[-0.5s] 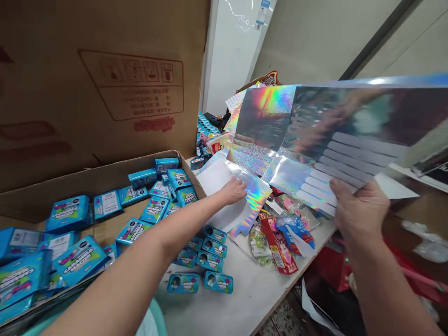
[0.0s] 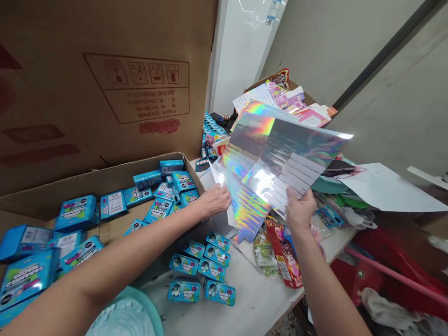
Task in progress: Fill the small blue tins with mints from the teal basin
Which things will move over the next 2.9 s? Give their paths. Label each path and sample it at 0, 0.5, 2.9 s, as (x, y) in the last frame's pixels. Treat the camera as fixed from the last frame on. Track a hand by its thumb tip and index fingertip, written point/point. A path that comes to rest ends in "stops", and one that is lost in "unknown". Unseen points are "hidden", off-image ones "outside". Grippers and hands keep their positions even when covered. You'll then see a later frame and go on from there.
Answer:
holographic foil sheet with white labels: (273, 163) (245, 192) hidden
white paper sheet: (218, 191) (228, 206) hidden
left hand: (226, 200)/(223, 204) (204, 208)/(218, 198) unknown
right hand: (287, 188)/(292, 183) (270, 223)/(286, 217) unknown

